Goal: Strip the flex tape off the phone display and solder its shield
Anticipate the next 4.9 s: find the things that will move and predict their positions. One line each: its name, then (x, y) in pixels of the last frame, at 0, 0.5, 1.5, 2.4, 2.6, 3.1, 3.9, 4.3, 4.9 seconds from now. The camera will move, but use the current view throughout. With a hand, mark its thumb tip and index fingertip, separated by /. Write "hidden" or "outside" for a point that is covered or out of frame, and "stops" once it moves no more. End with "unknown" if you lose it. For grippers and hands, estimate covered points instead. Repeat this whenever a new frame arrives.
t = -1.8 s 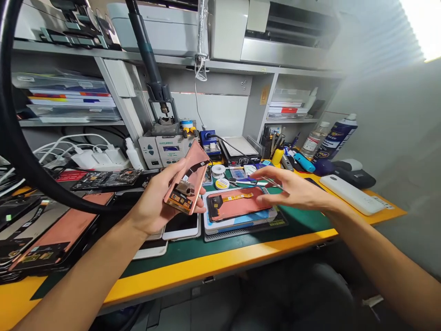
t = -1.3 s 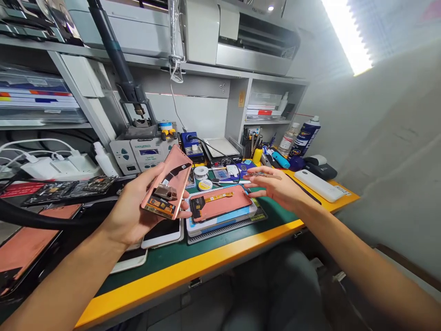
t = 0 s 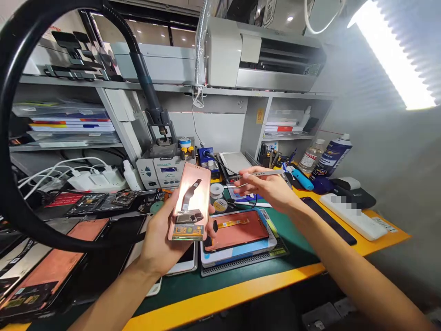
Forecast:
copper-backed phone display with black flex cable: (191, 202) (209, 189) (205, 197) (205, 197) (205, 196) (208, 203) stops
long metal tweezers: (256, 175) (256, 182) (263, 183) (264, 180) (260, 183) (254, 190) (252, 196) stops
left hand: (183, 191)/(208, 193) (198, 181)/(220, 179) (208, 208)/(218, 191) (197, 199)/(224, 201) (199, 212)/(221, 200) (209, 223)/(208, 190) (211, 218)/(207, 192) (212, 218)/(207, 191) (211, 218)/(211, 188)
right hand: (240, 174)/(241, 175) (242, 178)/(239, 181) (244, 182)/(243, 203) (249, 180)/(246, 191) (247, 186)/(244, 188) (238, 195)/(239, 195) (235, 206)/(233, 202) stops

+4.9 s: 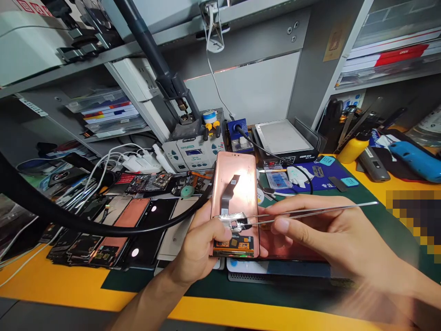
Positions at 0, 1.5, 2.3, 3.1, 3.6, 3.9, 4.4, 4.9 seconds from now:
long metal tweezers: (311, 212) (315, 215) (325, 228) (326, 228) stops
left hand: (234, 233)/(239, 179) (234, 231)/(233, 183) (234, 230)/(236, 182) (236, 229)/(237, 184) (236, 228)/(237, 183) (237, 225)/(239, 183) (244, 225)/(240, 184) (244, 225)/(239, 185)
right hand: (270, 223)/(269, 216) (275, 223)/(272, 217) (281, 231)/(272, 234) (280, 230)/(271, 232) (280, 231)/(271, 232) (280, 228)/(273, 229) (279, 228)/(270, 227) (280, 228)/(272, 231)

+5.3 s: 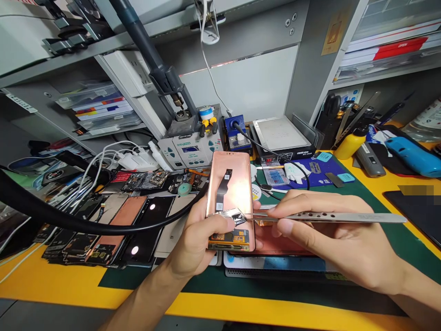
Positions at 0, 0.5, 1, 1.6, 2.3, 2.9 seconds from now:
copper-backed phone display with black flex cable: (230, 200) (230, 201) (230, 202) (235, 204) (234, 205) (224, 193)
long metal tweezers: (324, 217) (322, 218) (319, 214) (312, 206) (309, 205) (338, 197)
left hand: (239, 222)/(241, 183) (233, 215)/(235, 181) (236, 217)/(234, 181) (238, 222)/(243, 189) (234, 226)/(247, 186) (202, 177)/(239, 176)
right hand: (276, 221)/(267, 221) (273, 220)/(265, 221) (272, 222)/(265, 219) (269, 214)/(271, 213) (271, 212)/(270, 213) (285, 201)/(278, 198)

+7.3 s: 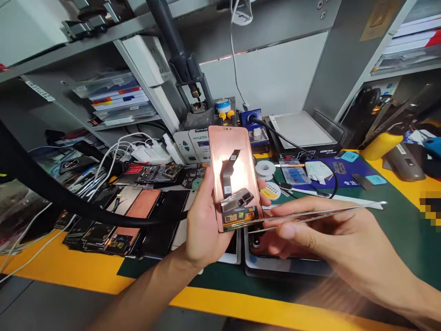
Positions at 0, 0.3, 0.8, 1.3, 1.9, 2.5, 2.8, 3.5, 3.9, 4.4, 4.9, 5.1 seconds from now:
copper-backed phone display with black flex cable: (235, 178) (238, 182) (244, 186) (244, 187) (243, 187) (240, 187) (238, 184) (240, 183) (192, 158) (200, 165) (193, 171) (196, 170)
long metal tweezers: (314, 213) (321, 226) (321, 235) (320, 234) (319, 235) (322, 231) (323, 238) (332, 235) outside (384, 188) (347, 185) (347, 185)
left hand: (212, 168)/(255, 163) (217, 173)/(262, 168) (220, 177)/(272, 194) (220, 176)/(271, 194) (219, 176)/(263, 180) (218, 176)/(267, 182) (214, 172)/(274, 182) (214, 173)/(268, 184) (163, 156)/(201, 138) (183, 164)/(207, 147) (176, 167)/(197, 147) (177, 165)/(198, 147)
right hand: (278, 229)/(269, 215) (272, 239)/(271, 218) (268, 245)/(268, 226) (267, 241)/(265, 226) (266, 246)/(263, 230) (268, 238)/(267, 223) (271, 239)/(272, 234) (278, 236)/(280, 234) (390, 124)/(388, 165) (351, 167)/(353, 162) (319, 160)/(320, 155) (286, 134)/(289, 131)

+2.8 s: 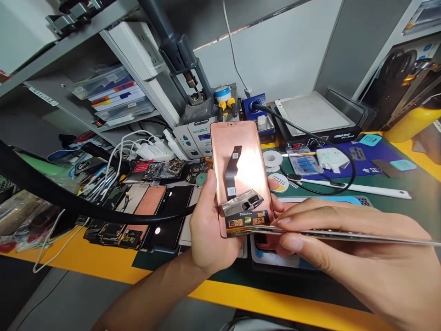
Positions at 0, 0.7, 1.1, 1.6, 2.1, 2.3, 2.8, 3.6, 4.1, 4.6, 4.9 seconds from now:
copper-backed phone display with black flex cable: (240, 178) (242, 178) (188, 153) (196, 160) (192, 166) (195, 166) (190, 167) (189, 169) stops
long metal tweezers: (338, 235) (357, 234) hidden outside (385, 180) stops
left hand: (214, 166)/(280, 175) (214, 168)/(272, 177) (156, 152)/(195, 130) (178, 160)/(200, 139) (173, 163)/(193, 141) (174, 161)/(195, 141) (174, 161)/(195, 149) (172, 162)/(198, 151) (170, 163)/(186, 147) (167, 162)/(184, 147) (167, 162)/(183, 145)
right hand: (277, 239)/(277, 235) (284, 235)/(286, 233) (432, 94)/(426, 148) (372, 153)/(375, 147) (333, 146)/(335, 141) (294, 120)/(298, 116) (261, 117)/(266, 115) (262, 118)/(266, 118) stops

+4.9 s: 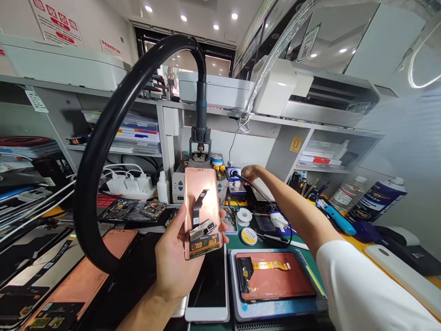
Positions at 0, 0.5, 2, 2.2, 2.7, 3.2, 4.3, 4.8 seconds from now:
copper-backed phone display with black flex cable: (203, 212) (203, 212) (204, 210) (204, 210) (209, 214) (214, 218) (223, 226) (218, 225)
left hand: (188, 205)/(203, 194) (188, 204)/(207, 195) (191, 205)/(208, 195) (191, 206)/(210, 196) (195, 209)/(215, 198) (201, 212)/(221, 202) (208, 218)/(234, 213) (205, 218)/(226, 209)
right hand: (235, 182)/(236, 182) (235, 181)/(237, 182) (253, 228)/(251, 219) (249, 228)/(247, 218) (250, 229)/(247, 220) (252, 223)/(252, 216) (254, 220)/(257, 222) (255, 221)/(256, 222)

